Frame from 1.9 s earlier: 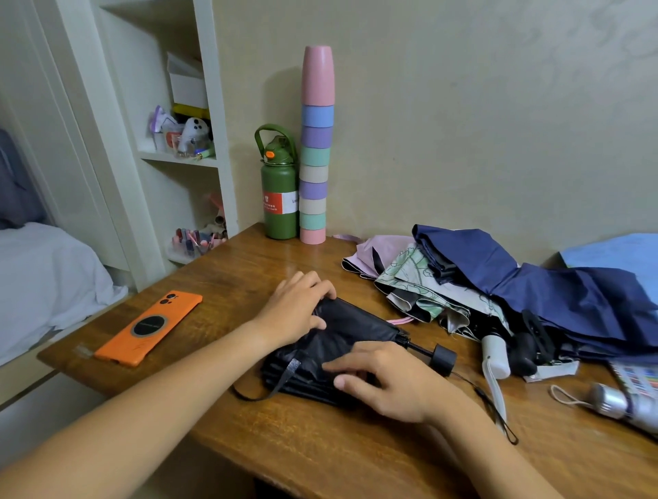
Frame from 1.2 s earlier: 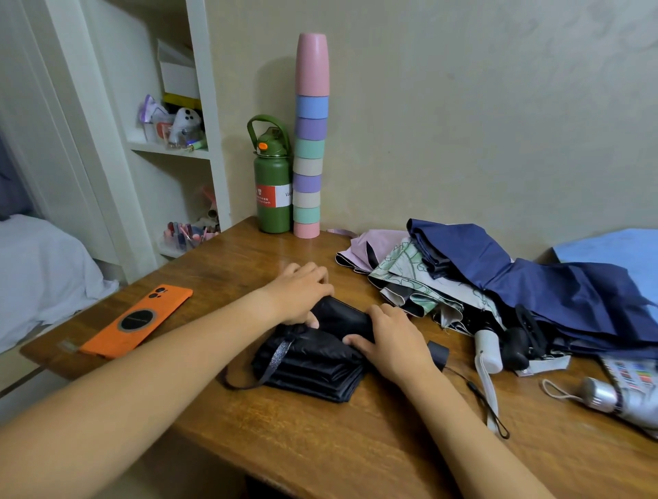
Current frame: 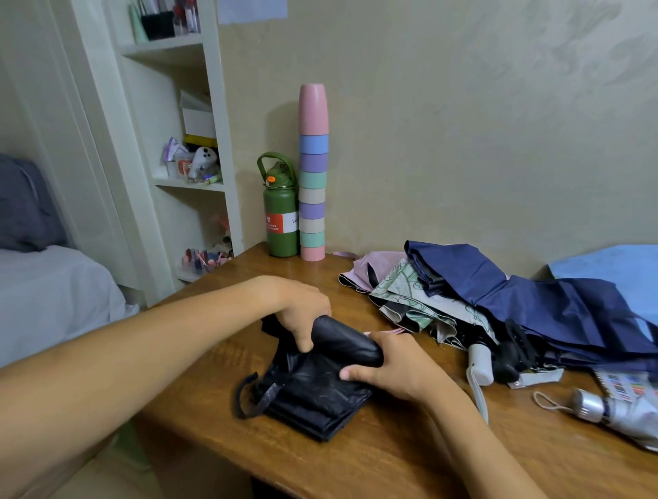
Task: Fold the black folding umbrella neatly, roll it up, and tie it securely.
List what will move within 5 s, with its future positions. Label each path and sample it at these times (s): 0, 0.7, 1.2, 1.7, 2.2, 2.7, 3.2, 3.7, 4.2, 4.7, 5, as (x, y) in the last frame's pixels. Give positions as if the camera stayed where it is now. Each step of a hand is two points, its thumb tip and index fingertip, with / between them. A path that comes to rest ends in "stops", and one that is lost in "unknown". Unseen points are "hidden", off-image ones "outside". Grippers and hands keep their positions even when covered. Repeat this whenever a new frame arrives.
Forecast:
black folding umbrella: (334, 350) (332, 344) (346, 337) (348, 331) (345, 338) (347, 336) (342, 342) (348, 338) (346, 344) (349, 354) (352, 349)
left hand: (308, 347)/(312, 334) (307, 349)/(315, 332) (321, 344)/(318, 317) (318, 327)/(316, 313) (322, 349)/(313, 328) (319, 340)/(312, 326) (313, 361)/(297, 346) (314, 337)/(322, 312) (328, 349)/(323, 332) (321, 373)/(312, 360) (328, 348)/(334, 328)
right hand: (338, 370)/(367, 360) (345, 356)/(376, 340) (362, 347)/(387, 346) (357, 342)/(386, 326) (361, 347)/(382, 344) (356, 352)/(379, 336) (366, 365)/(378, 346) (366, 351)/(380, 347) (340, 371)/(357, 323) (367, 364)/(372, 355) (353, 351)/(371, 342)

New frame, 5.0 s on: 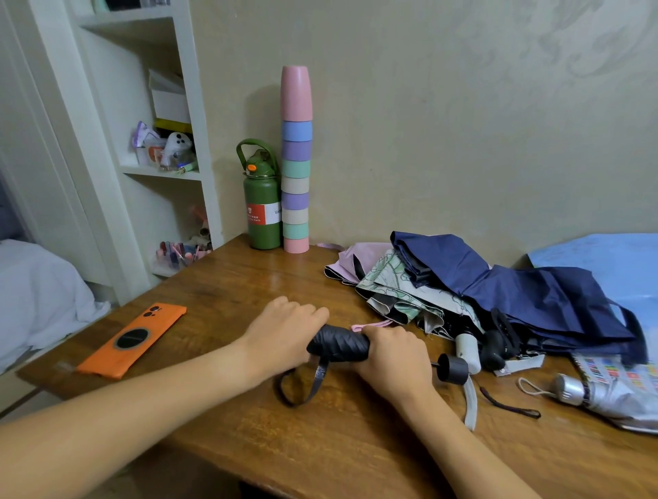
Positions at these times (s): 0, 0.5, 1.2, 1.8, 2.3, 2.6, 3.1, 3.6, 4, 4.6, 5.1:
black folding umbrella: (341, 344) (338, 344) (345, 337) (339, 292) (342, 279) (329, 285) (347, 309) (313, 303) (325, 358) (336, 374) (341, 383)
left hand: (317, 343)/(323, 323) (313, 367)/(304, 351) (322, 344)/(317, 330) (321, 314)/(305, 305) (326, 302)/(308, 298) (318, 311)/(299, 311) (352, 331)/(312, 342) (300, 319)/(278, 297) (312, 338)/(293, 326) (329, 370)/(308, 345) (332, 403)/(303, 372)
right hand: (343, 346)/(361, 336) (358, 347)/(367, 342) (360, 346)/(368, 328) (364, 326)/(358, 335) (350, 314)/(354, 337) (341, 320)/(347, 336) (347, 330)/(341, 330) (350, 342)/(332, 330) (342, 318)/(354, 364) (342, 340)/(339, 350) (327, 345)/(339, 349)

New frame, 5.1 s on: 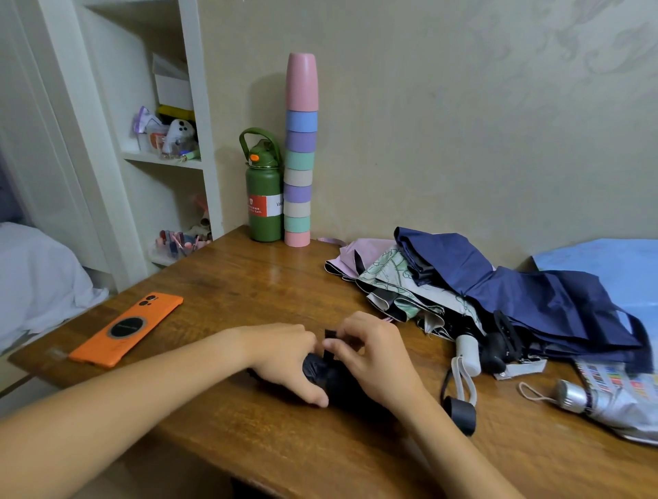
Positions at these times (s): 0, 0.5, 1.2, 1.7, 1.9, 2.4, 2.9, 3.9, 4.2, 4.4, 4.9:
black folding umbrella: (337, 381) (342, 379) (338, 383) (339, 378) (338, 376) (337, 373) (333, 355) (333, 318) (320, 326) (318, 331) (310, 335)
left hand: (328, 401)/(299, 368) (334, 393)/(302, 377) (334, 392)/(306, 381) (335, 396)/(305, 379) (335, 395)/(306, 379) (331, 388)/(304, 377) (321, 377)/(297, 347) (329, 335)/(315, 320) (317, 339)/(311, 321) (314, 342)/(312, 323) (362, 341)/(351, 329)
right hand: (325, 342)/(337, 346) (340, 334)/(341, 334) (326, 356)/(327, 359) (323, 360)/(330, 364) (320, 359)/(327, 363) (319, 362)/(327, 364) (328, 373)/(347, 353) (385, 293)/(393, 286) (381, 307)/(383, 311) (369, 312)/(372, 324) (371, 314)/(373, 326)

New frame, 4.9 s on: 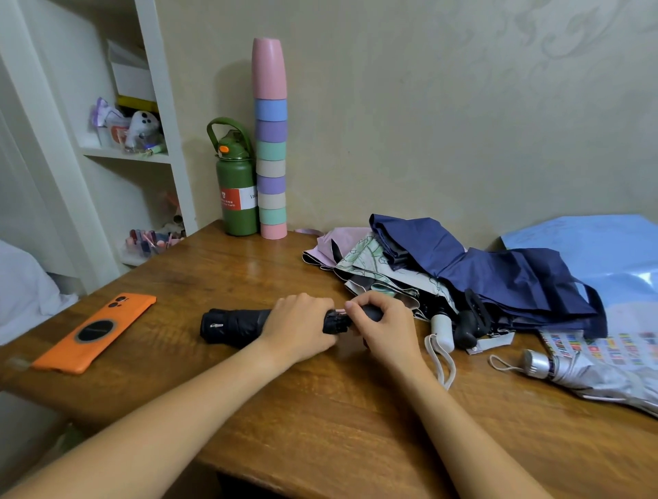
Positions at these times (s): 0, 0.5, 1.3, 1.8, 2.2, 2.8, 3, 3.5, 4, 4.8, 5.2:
black folding umbrella: (288, 325) (278, 334) (279, 334) (277, 335) (279, 334) (298, 330) (301, 334) (355, 339) (525, 415) (554, 385) (581, 400)
left hand: (340, 327)/(329, 316) (338, 331)/(333, 310) (330, 348)/(325, 330) (323, 357)/(324, 335) (333, 354)/(329, 333) (286, 340)/(294, 308) (287, 340)/(289, 314) (343, 357)/(340, 326) (522, 440)/(542, 398) (499, 339)/(488, 320) (474, 338)/(471, 337)
right hand: (348, 300)/(350, 312) (333, 311)/(327, 309) (353, 287)/(332, 301) (344, 298)/(324, 312) (339, 305)/(337, 330) (352, 303)/(339, 312) (335, 309)/(342, 326) (346, 306)/(366, 322) (559, 386)/(569, 407) (572, 356)/(555, 351) (492, 308)/(504, 338)

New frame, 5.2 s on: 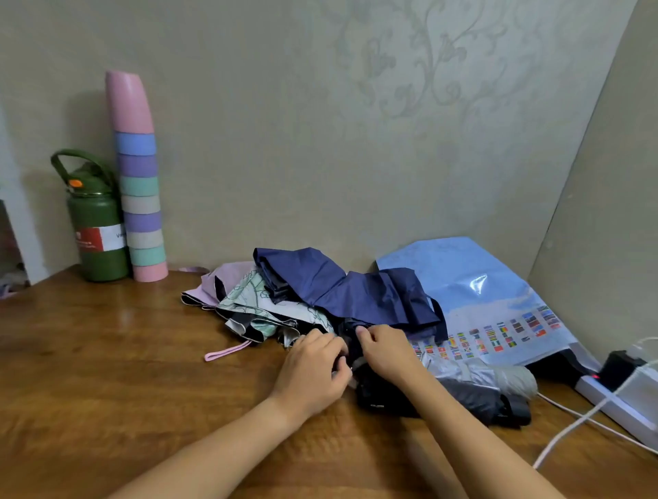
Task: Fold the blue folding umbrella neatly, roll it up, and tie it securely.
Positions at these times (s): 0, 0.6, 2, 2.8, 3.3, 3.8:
navy blue folding umbrella: (352, 292) (347, 293) (147, 327) (161, 361) (160, 370) (154, 368)
left hand: (343, 359)/(343, 359) (327, 365)/(328, 372) (91, 347)/(83, 337) (110, 302)/(115, 327) unknown
right hand: (361, 327)/(372, 354) (321, 335)/(352, 339) (223, 379)/(211, 344) (231, 360)/(237, 342) (209, 365)/(230, 331) (229, 366)/(229, 334)

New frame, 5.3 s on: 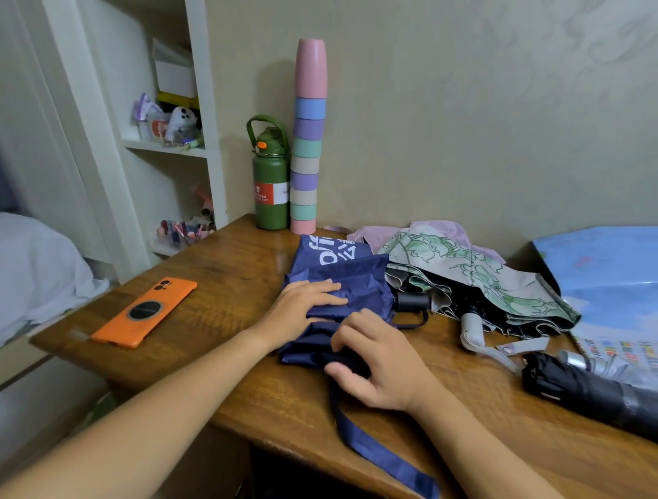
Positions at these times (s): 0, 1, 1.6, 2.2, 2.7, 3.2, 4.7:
left hand: (328, 315)/(345, 295) (315, 283)/(312, 300) (322, 303)/(315, 280) (318, 300)/(318, 300) (297, 277)/(318, 303) (309, 305)/(324, 286) (307, 306)/(311, 270)
right hand: (328, 356)/(341, 347) (380, 292)/(382, 297) (369, 307)/(378, 312) (353, 319)/(359, 315) (351, 342)/(357, 338) (350, 369)/(343, 365) (322, 345)/(320, 349)

